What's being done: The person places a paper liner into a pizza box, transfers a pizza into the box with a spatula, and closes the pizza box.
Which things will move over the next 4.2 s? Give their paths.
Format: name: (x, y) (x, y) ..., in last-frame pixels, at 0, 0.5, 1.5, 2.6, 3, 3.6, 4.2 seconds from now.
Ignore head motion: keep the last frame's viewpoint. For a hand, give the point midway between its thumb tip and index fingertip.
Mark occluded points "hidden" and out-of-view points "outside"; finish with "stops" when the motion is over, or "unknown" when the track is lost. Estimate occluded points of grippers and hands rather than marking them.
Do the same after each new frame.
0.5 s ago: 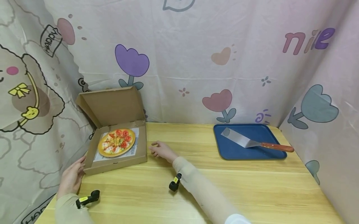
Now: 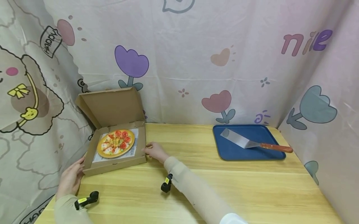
cardboard pizza box: (113, 132) (114, 132) (121, 131) (135, 131) (141, 131) (153, 131) (166, 130)
right hand: (139, 149) (140, 150) (146, 151) (159, 153) (165, 153) (176, 154) (189, 155)

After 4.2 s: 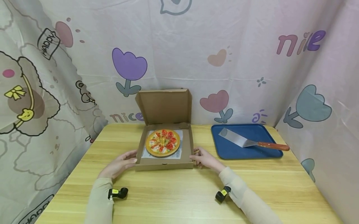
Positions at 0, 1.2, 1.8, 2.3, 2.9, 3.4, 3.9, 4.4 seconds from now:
cardboard pizza box: (164, 131) (182, 131) stops
left hand: (132, 157) (149, 156) (151, 156) (151, 156) (150, 154) (146, 135) (150, 114) (153, 102)
right hand: (188, 155) (205, 157) (207, 158) (207, 158) (208, 156) (209, 138) (206, 116) (206, 106)

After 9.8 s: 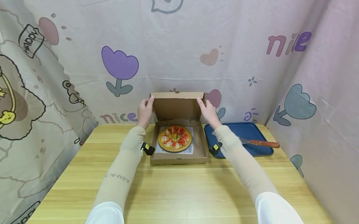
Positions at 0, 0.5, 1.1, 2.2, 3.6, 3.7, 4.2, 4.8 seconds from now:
cardboard pizza box: (178, 128) (178, 130) (177, 129) (178, 136) (177, 139) stops
left hand: (148, 98) (147, 99) (146, 99) (146, 112) (147, 128) (147, 129) (148, 130) (149, 132)
right hand: (197, 100) (198, 101) (198, 100) (200, 114) (198, 127) (198, 128) (197, 129) (198, 132)

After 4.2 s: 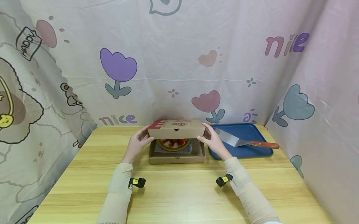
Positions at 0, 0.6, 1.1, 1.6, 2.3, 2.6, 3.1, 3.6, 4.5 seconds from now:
left hand: (147, 132) (148, 134) (148, 136) (149, 138) (149, 141) (150, 143) (150, 145) (148, 142) (145, 152)
right hand: (197, 130) (197, 133) (197, 135) (196, 138) (195, 142) (195, 143) (195, 145) (196, 144) (201, 148)

